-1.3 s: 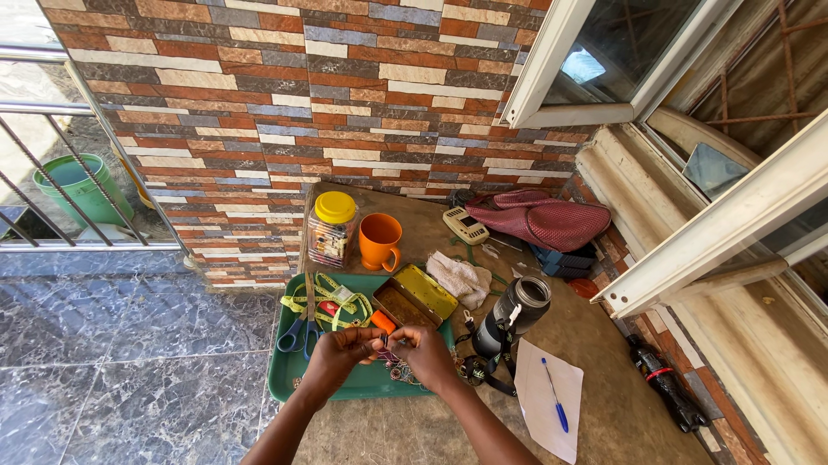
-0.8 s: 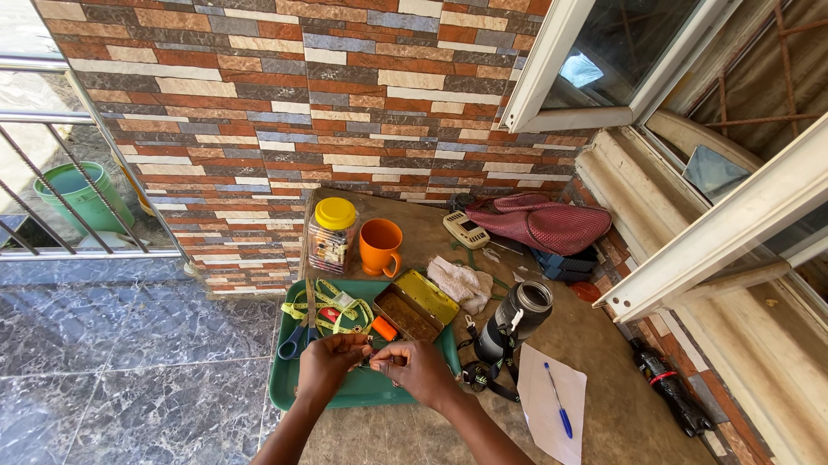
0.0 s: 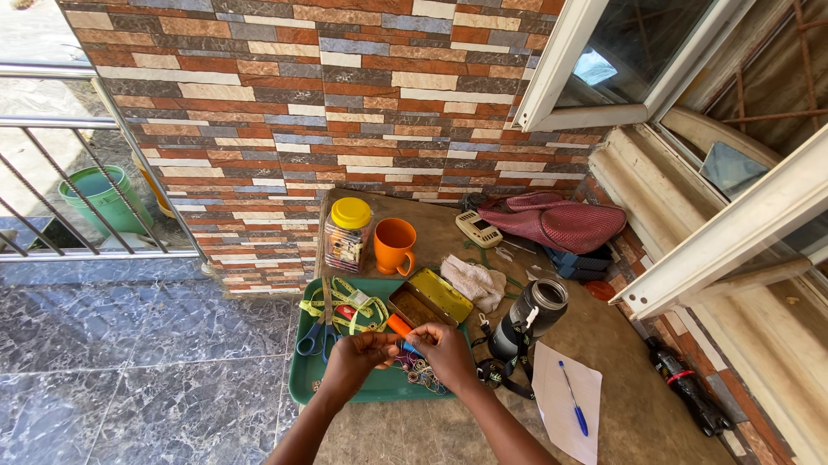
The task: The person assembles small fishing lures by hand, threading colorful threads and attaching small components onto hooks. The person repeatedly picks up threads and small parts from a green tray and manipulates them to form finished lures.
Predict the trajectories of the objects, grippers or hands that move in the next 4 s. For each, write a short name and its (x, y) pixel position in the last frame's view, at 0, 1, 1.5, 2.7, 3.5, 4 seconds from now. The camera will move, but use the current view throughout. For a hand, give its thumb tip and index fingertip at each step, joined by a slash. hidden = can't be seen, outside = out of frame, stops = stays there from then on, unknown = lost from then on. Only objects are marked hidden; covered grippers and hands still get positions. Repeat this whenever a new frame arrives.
left hand: (395, 349)/(395, 340) (387, 366)/(387, 353) (395, 351)/(395, 341) (390, 359)/(391, 347) (382, 350)/(380, 336) (393, 365)/(393, 356)
right hand: (408, 335)/(410, 338) (400, 342)/(402, 341) (400, 352)/(400, 350) (401, 341)/(403, 343) (390, 360)/(391, 361) (400, 347)/(403, 347)

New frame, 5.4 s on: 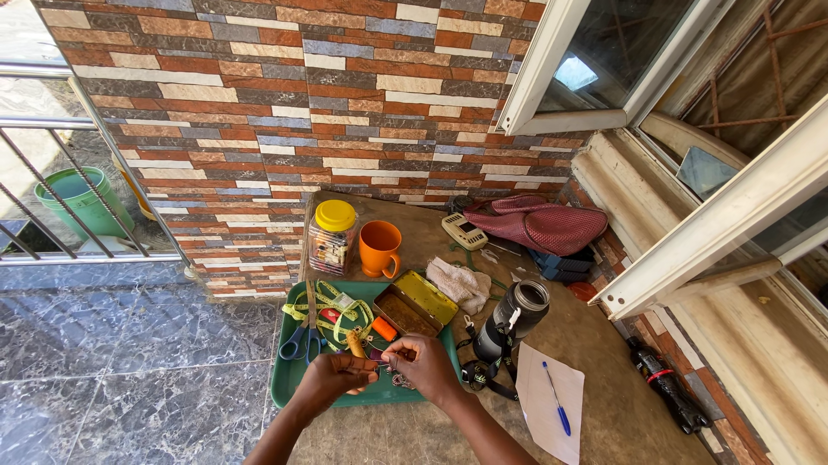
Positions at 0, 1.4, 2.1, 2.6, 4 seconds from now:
tangled bunch of multicolored threads: (397, 375) (401, 385) (384, 396) (398, 377) (386, 379)
left hand: (372, 377)/(372, 368) (371, 371)/(370, 358) (369, 355)/(367, 342) (365, 353)/(362, 342) (355, 358)/(364, 352)
right hand: (383, 357)/(387, 357) (381, 363)/(387, 363) (379, 382)/(374, 376) (377, 371)/(374, 363) (370, 393)/(365, 372)

